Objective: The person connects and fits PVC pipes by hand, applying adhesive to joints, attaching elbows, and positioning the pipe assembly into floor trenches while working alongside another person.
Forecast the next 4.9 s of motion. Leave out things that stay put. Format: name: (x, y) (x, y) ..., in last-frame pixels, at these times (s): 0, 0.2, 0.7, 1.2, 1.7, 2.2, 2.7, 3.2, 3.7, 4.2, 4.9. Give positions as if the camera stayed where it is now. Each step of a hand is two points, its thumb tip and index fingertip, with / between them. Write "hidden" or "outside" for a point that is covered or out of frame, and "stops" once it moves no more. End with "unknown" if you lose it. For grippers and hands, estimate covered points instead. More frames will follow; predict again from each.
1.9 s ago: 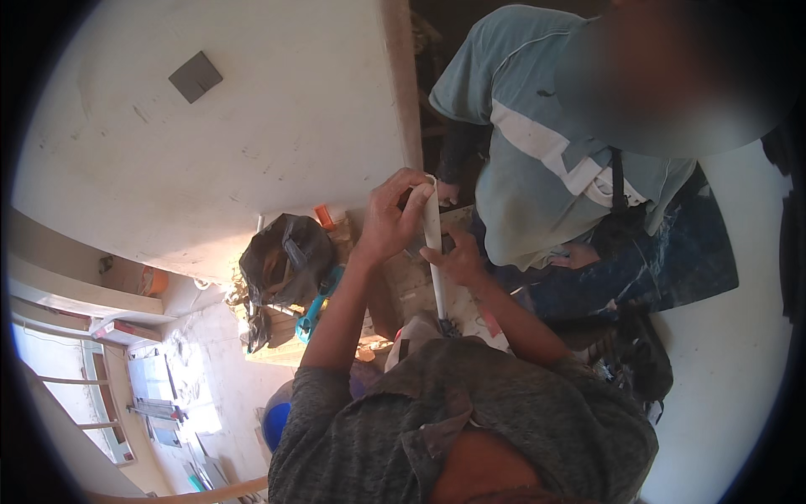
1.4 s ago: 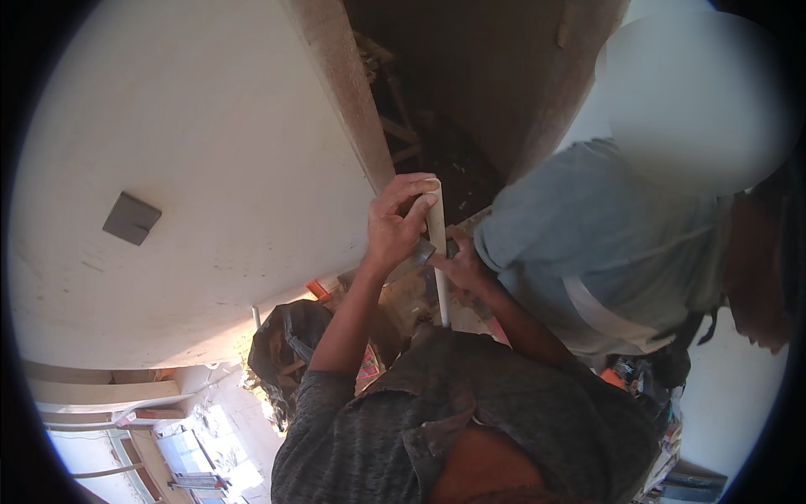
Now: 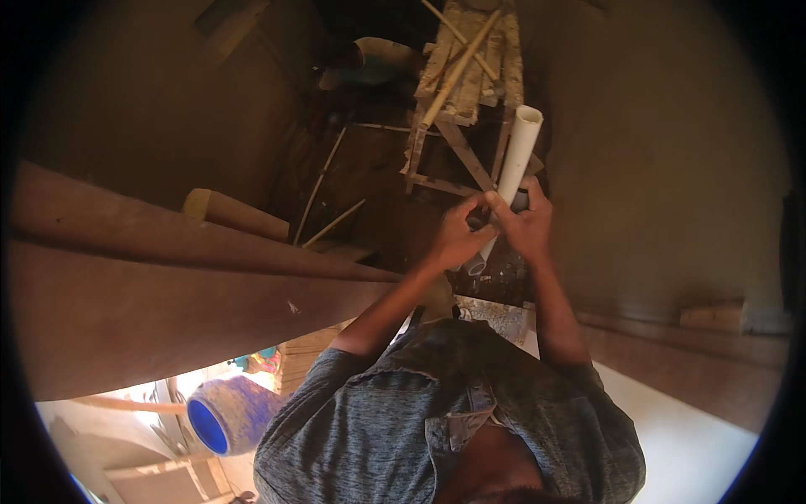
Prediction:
long white PVC pipe: (506, 192) (456, 160) (370, 145) (310, 106) (273, 90) (246, 95) (218, 101) (227, 81) (273, 93) (301, 120) (306, 132)
grey PVC elbow fitting: (477, 219) (443, 183) (363, 151) (300, 112) (267, 95) (240, 101) (212, 106) (220, 84) (266, 94) (280, 109) (297, 127)
grey PVC elbow fitting: hidden hidden hidden hidden (282, 107) (252, 110) (221, 114) (226, 89) (269, 101) (298, 130) (302, 137)
grey PVC pipe fitting: (519, 202) (470, 162) (399, 102) (394, 39) (389, 52) (350, 73) (318, 63) (293, 54) (301, 74) (310, 111) (325, 114)
left hand: (492, 224)/(491, 205) (462, 185)/(458, 170) (380, 134)/(370, 140) (311, 93)/(309, 105) (276, 78)/(276, 88) (247, 87)/(247, 93) (219, 93)/(218, 102) (228, 75)/(229, 81) (272, 87)/(275, 92) (296, 116)/(303, 118) (299, 125)/(304, 126)
right hand: (492, 194)/(508, 189) (443, 164)/(457, 152) (394, 95)/(388, 79) (385, 35)/(380, 30) (380, 50)/(382, 46) (342, 76)/(345, 73) (310, 63)/(315, 65) (287, 53)/(291, 53) (298, 76)/(299, 72) (308, 111)/(308, 109) (322, 118)/(322, 114)

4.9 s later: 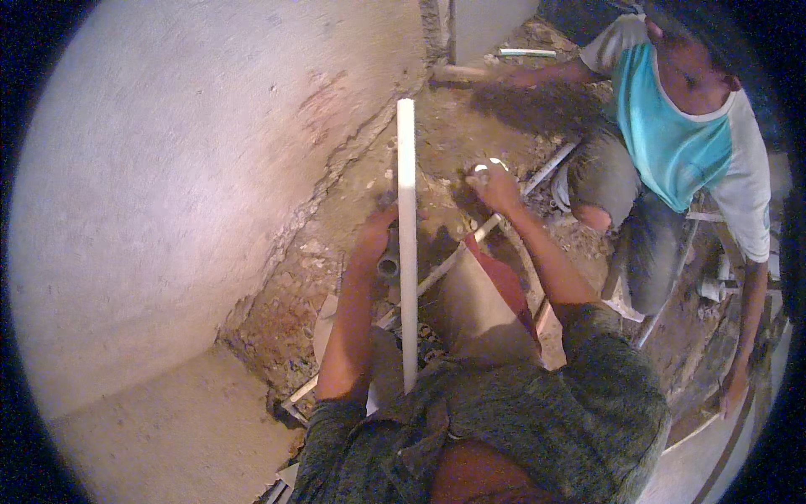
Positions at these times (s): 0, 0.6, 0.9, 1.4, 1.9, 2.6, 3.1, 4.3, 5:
grey PVC elbow fitting: (388, 204) (374, 211) (375, 210) (377, 207) (373, 211) (370, 221) (366, 216) (368, 209) (372, 204)
grey PVC elbow fitting: (389, 258) (378, 267) (380, 267) (382, 266) (378, 268) (376, 272) (379, 274) (378, 278) (386, 275)
white glue can cap with brush: (486, 175) (485, 173) (496, 176) (474, 115) (470, 104) (441, 96) (445, 90) (475, 80) (481, 91)
left hand: (396, 205)/(411, 211) (395, 217)/(398, 204) (396, 217)/(401, 207) (397, 213)/(405, 207) (391, 218)/(398, 205) (387, 230)/(401, 208) (390, 221)/(405, 203) (408, 225)/(401, 199) (409, 210)/(411, 200)
right hand: (465, 186)/(471, 172) (481, 179)/(491, 169) (493, 176)/(508, 168) (482, 112)/(481, 111) (476, 100)/(474, 103) (455, 92)/(453, 98) (454, 87)/(457, 88) (479, 78)/(488, 80) (489, 87)/(494, 92)

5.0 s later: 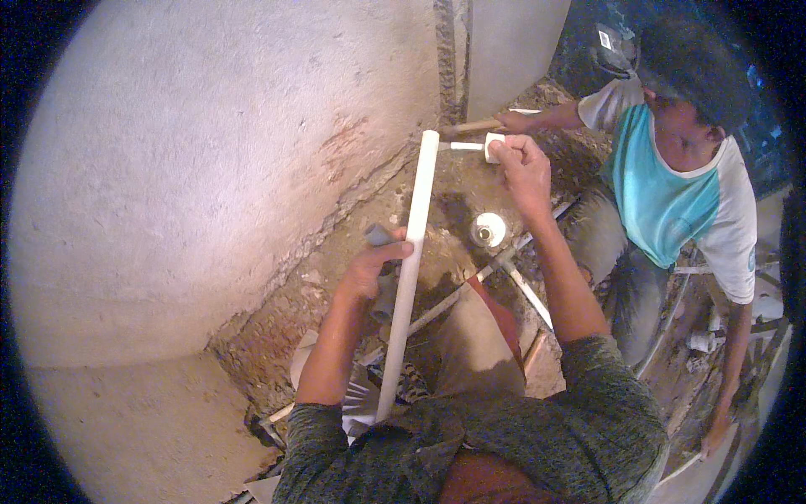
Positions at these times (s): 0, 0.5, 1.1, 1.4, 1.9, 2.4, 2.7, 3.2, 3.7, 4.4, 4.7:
long white PVC pipe: (408, 273) (418, 271) (418, 273) (418, 276) (415, 276) (413, 277) (406, 281) (405, 286) (407, 291) stops
grey PVC elbow fitting: (379, 237) (387, 234) (395, 235) (402, 238) (398, 236) (390, 238) (386, 239) (387, 241) (392, 245) (398, 245) (400, 244)
white glue can cap with brush: (487, 147) (488, 127) (485, 116) (473, 121) (483, 137) (489, 168) (499, 179) (492, 228) (486, 228) (517, 198) (501, 181)
left hand: (411, 247)/(414, 239) (426, 251)/(418, 241) (432, 253)/(417, 247) (431, 257)/(417, 249) (431, 254)/(411, 243) (424, 254)/(411, 241) (416, 253)/(409, 242) (415, 252)/(417, 243) (420, 257)/(416, 249) (426, 257)/(423, 255) (427, 259)/(425, 255)
right hand: (495, 145)/(499, 150) (488, 131)/(503, 130) (472, 120)/(496, 115) (458, 127)/(484, 122) (482, 138)/(497, 140) (503, 165)/(492, 173) (508, 178)/(503, 185) (489, 232)/(501, 219) (480, 236)/(486, 227) (525, 197)/(522, 201) (507, 179)/(507, 182)

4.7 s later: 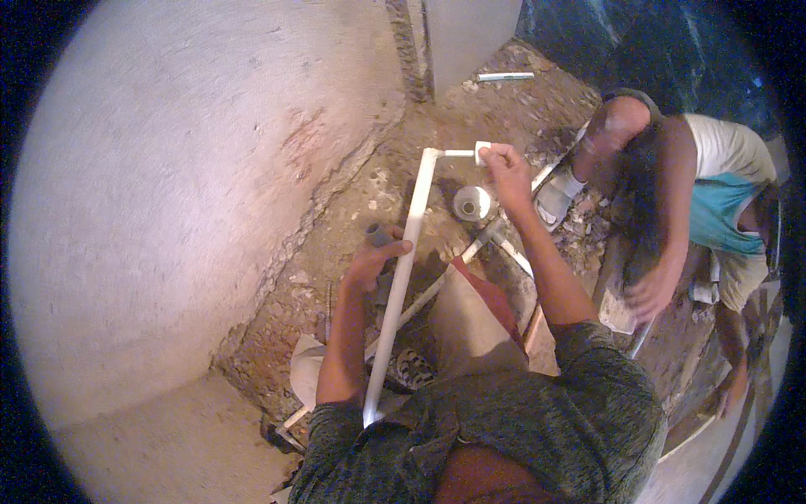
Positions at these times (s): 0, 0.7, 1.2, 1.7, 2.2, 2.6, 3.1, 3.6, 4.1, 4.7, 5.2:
long white PVC pipe: (401, 282) (400, 281) (393, 277) (396, 275) (401, 277) (404, 277) (405, 276) (404, 277) (418, 287) (419, 284) (406, 281)
grey PVC elbow fitting: (379, 236) (377, 235) (373, 234) (374, 231) (384, 229) (395, 224) (396, 225) (394, 226) (407, 225) (411, 230) (392, 211)
grey PVC elbow fitting: hidden hidden hidden hidden (382, 289) (387, 286) (387, 288) (388, 284) (394, 281) (401, 278) (391, 266)
white glue can cap with brush: (477, 154) (473, 160) (467, 171) (473, 167) (448, 132) (436, 130) (484, 187) (469, 203) (472, 203) (489, 206) (500, 202)
left hand: (410, 247)/(407, 243) (406, 244)/(403, 237) (398, 241)/(399, 234) (402, 240)/(402, 235) (411, 242)/(400, 232) (416, 242)/(398, 228) (419, 242)/(394, 220) (419, 242)/(401, 231) (416, 227)/(406, 230) (419, 222)/(426, 233) (394, 206)/(402, 216)
right hand: (483, 151)/(484, 154) (479, 159)/(479, 165) (481, 166)/(469, 176) (479, 165)/(469, 174) (447, 133)/(464, 130) (433, 133)/(453, 127) (477, 189)/(495, 182) (463, 214)/(469, 199) (466, 210)/(476, 199) (488, 206)/(498, 204) (508, 200)/(509, 203)

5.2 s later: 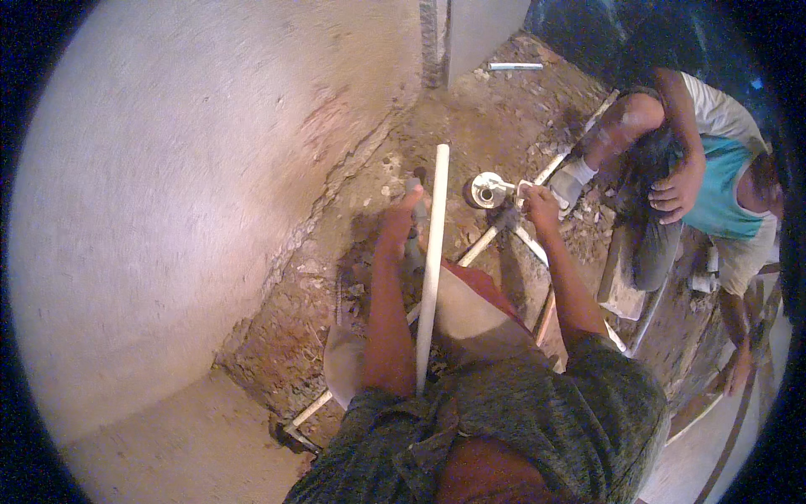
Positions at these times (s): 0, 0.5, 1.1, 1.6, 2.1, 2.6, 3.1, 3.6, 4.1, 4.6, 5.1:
long white PVC pipe: (432, 267) (438, 264) (438, 264) (438, 264) (438, 264) (438, 264) (438, 264) (438, 264) (438, 264) (437, 263) (429, 239)
grey PVC elbow fitting: (416, 195) (404, 176) (410, 174) (410, 174) (405, 175) (402, 176) (407, 175) (401, 179) (411, 171) (465, 111) (461, 56)
white glue can cap with brush: (518, 189) (520, 178) (466, 188) (466, 188) (466, 190) (477, 188) (496, 189) (483, 188) stops
left hand: (419, 190)/(424, 200) (402, 171)/(408, 179) (411, 170)/(412, 181) (412, 171)/(411, 175) (408, 174)/(407, 175) (407, 175)/(404, 177) (412, 174)/(408, 177) (410, 173)/(406, 181) (424, 184)/(413, 189) (457, 232)/(436, 234) (450, 206)/(442, 204)
right hand: (525, 188)/(525, 190) (531, 181)/(525, 178) (469, 204)/(481, 182) (470, 197)/(477, 183) (470, 197)/(477, 184) (488, 190)/(492, 185) (494, 196)/(505, 184) (482, 194)/(490, 185) (411, 175)/(416, 164) (465, 94)/(465, 99) (472, 33)/(461, 42)

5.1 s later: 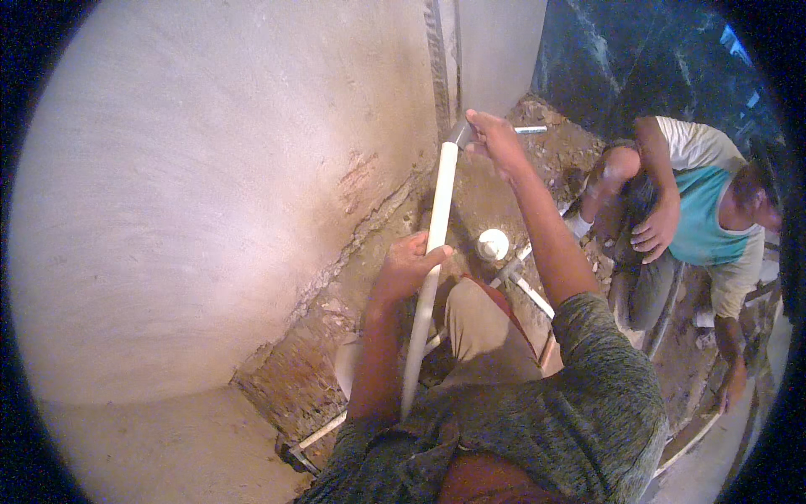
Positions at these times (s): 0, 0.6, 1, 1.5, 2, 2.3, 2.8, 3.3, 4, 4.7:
long white PVC pipe: (431, 273) (402, 256) (404, 273) (398, 273) (478, 387) (437, 488) outside outside outside outside
grey PVC elbow fitting: (462, 132) outside outside hidden hidden hidden hidden hidden hidden hidden
grey PVC elbow fitting: hidden (374, 283) (376, 315) (385, 337) (398, 393) (278, 461) hidden hidden hidden hidden
left hand: (448, 250)/(444, 249) (422, 203)/(419, 195) (407, 208)/(403, 192) (396, 226)/(385, 200) (403, 270)/(379, 248) (451, 344)/(405, 357) unknown
right hand: (469, 113)/(464, 120) outside unknown

